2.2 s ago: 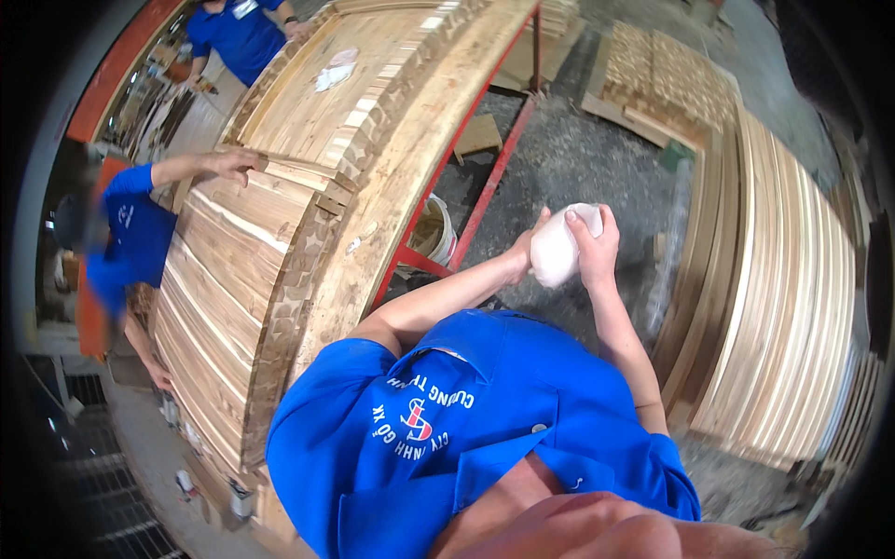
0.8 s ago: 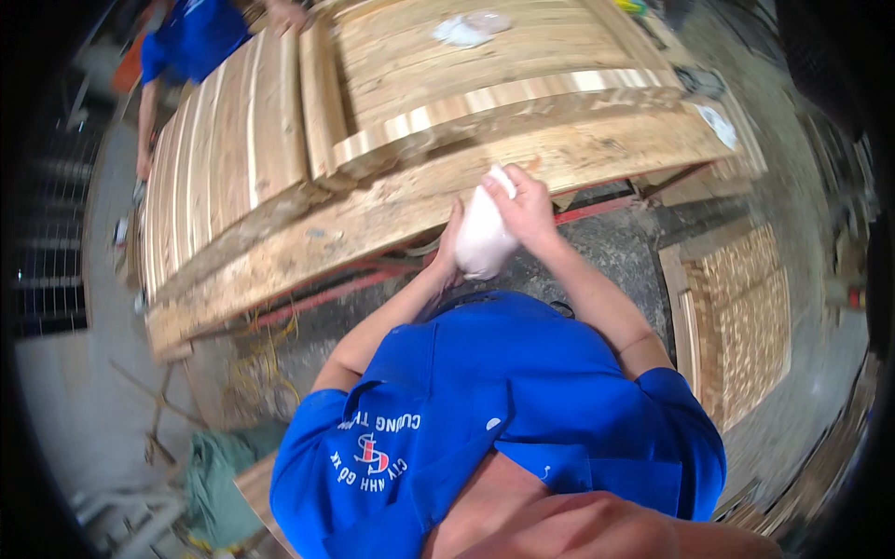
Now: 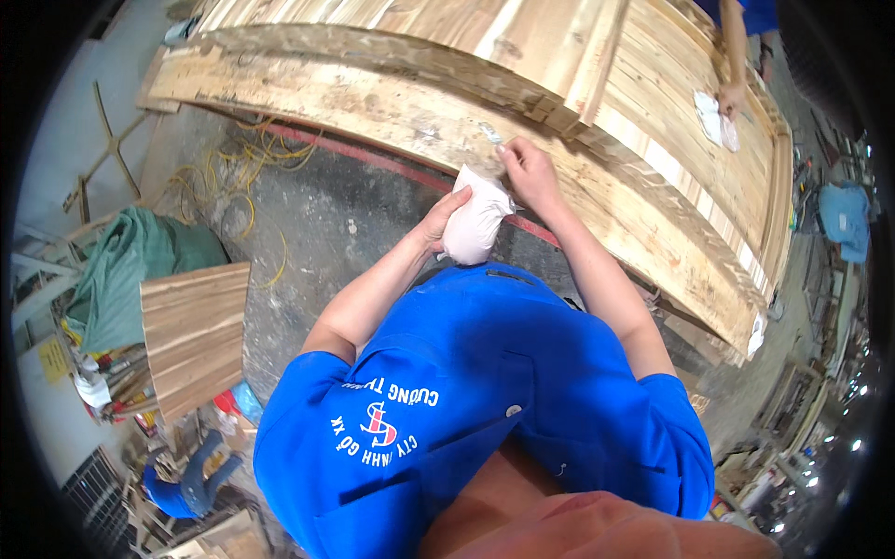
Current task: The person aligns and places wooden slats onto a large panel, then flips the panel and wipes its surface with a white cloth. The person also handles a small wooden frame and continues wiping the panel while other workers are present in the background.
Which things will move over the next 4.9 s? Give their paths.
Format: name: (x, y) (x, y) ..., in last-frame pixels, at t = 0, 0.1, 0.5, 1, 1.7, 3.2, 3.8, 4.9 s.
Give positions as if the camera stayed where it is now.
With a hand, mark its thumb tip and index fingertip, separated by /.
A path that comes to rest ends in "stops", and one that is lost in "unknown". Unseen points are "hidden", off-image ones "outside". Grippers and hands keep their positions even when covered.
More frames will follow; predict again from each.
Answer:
white plastic glue bag: (475, 218) (465, 219) (479, 217) (484, 225) (478, 213) (476, 213) (475, 214) (453, 248)
small metal cutter blade: (489, 134) (489, 134) (489, 134) (489, 134) (478, 166) (475, 172) (475, 172) (484, 125)
left hand: (468, 189)/(495, 192) (460, 182)/(487, 186) (481, 200)/(484, 180) (488, 194)/(501, 200) (470, 174)/(494, 187) (462, 173)/(487, 185) (461, 173)/(483, 185) (458, 218)/(469, 216)
right hand: (497, 154)/(504, 158) (498, 155)/(513, 149) (482, 179)/(493, 177) (498, 161)/(510, 158) (504, 181)/(490, 162) (499, 186)/(481, 170) (500, 193)/(486, 179) (490, 176)/(496, 175)

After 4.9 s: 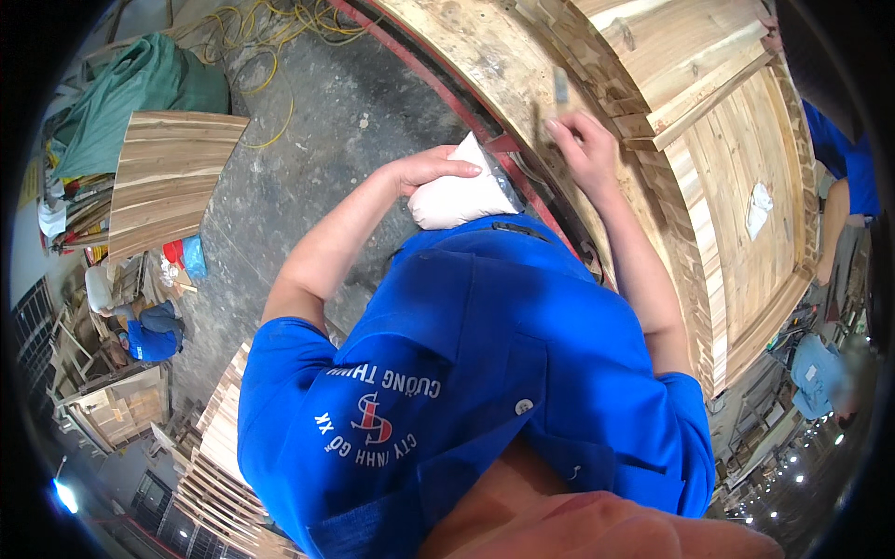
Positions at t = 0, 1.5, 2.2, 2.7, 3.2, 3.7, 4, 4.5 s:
white plastic glue bag: (461, 191) (460, 142) (462, 140) (518, 130) (705, 306) (755, 341) (799, 233) (784, 92)
small metal cutter blade: (561, 91) (509, 120) (512, 125) (562, 130) stops
left hand: (482, 165)/(493, 168) (499, 117)/(493, 133) (500, 115)/(494, 132) (545, 102)/(553, 95) (686, 296)/(700, 271) (645, 262)/(644, 253) (576, 162)/(575, 157) (531, 103)/(524, 87)
right hand: (538, 142)/(544, 143) (536, 153)/(519, 124) (537, 158)/(522, 130) (597, 176)/(593, 138) (726, 313)/(731, 281) (764, 359)/(775, 324) (812, 255)/(810, 215) (801, 103)/(790, 87)

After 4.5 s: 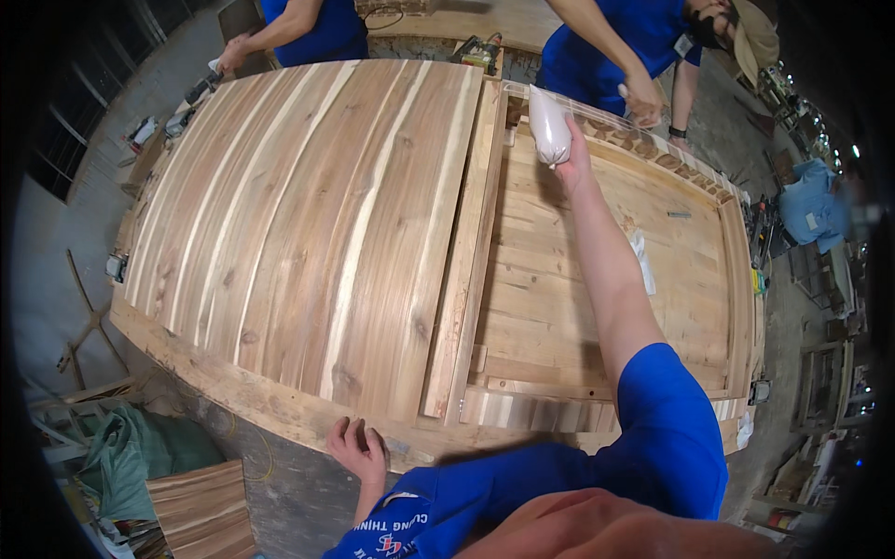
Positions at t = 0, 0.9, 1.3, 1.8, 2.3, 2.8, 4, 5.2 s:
white plastic glue bag: (550, 126) (537, 107) (540, 125) (540, 170) (540, 246) (519, 362) (706, 432) (730, 439)
left hand: (371, 429)/(359, 421) (372, 433)/(363, 429) (372, 432)/(365, 427) (372, 428)/(366, 424) (372, 425)/(366, 421) (372, 423)/(365, 417) (406, 440)/(389, 439) (491, 450)/(474, 441)
right hand: (569, 112)/(550, 110) (538, 87)/(547, 92) (538, 104)/(544, 105) (539, 148)/(547, 150) (539, 225)/(548, 227) (518, 347)/(528, 340) (716, 423)/(716, 425) (740, 432)/(739, 433)

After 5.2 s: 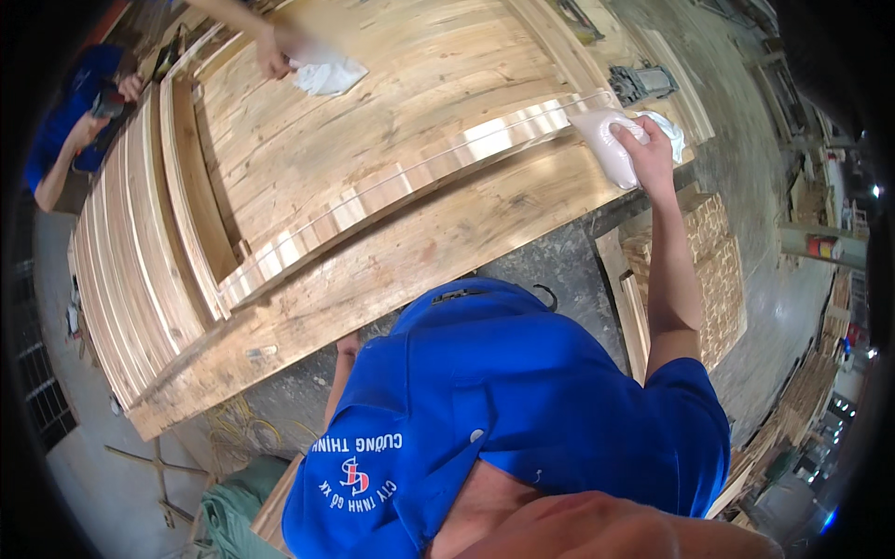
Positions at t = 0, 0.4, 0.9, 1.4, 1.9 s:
white plastic glue bag: (608, 144) (503, 169) (357, 218) (255, 275) (246, 276)
left hand: (361, 311)/(353, 311) (350, 342)/(338, 336) (340, 362)/(332, 360) (337, 376)/(331, 376) (336, 377)/(330, 377)
right hand: (614, 127)/(620, 131) (500, 152)/(508, 145) (344, 207)/(354, 191) (242, 270)/(247, 255) (232, 273)/(237, 256)

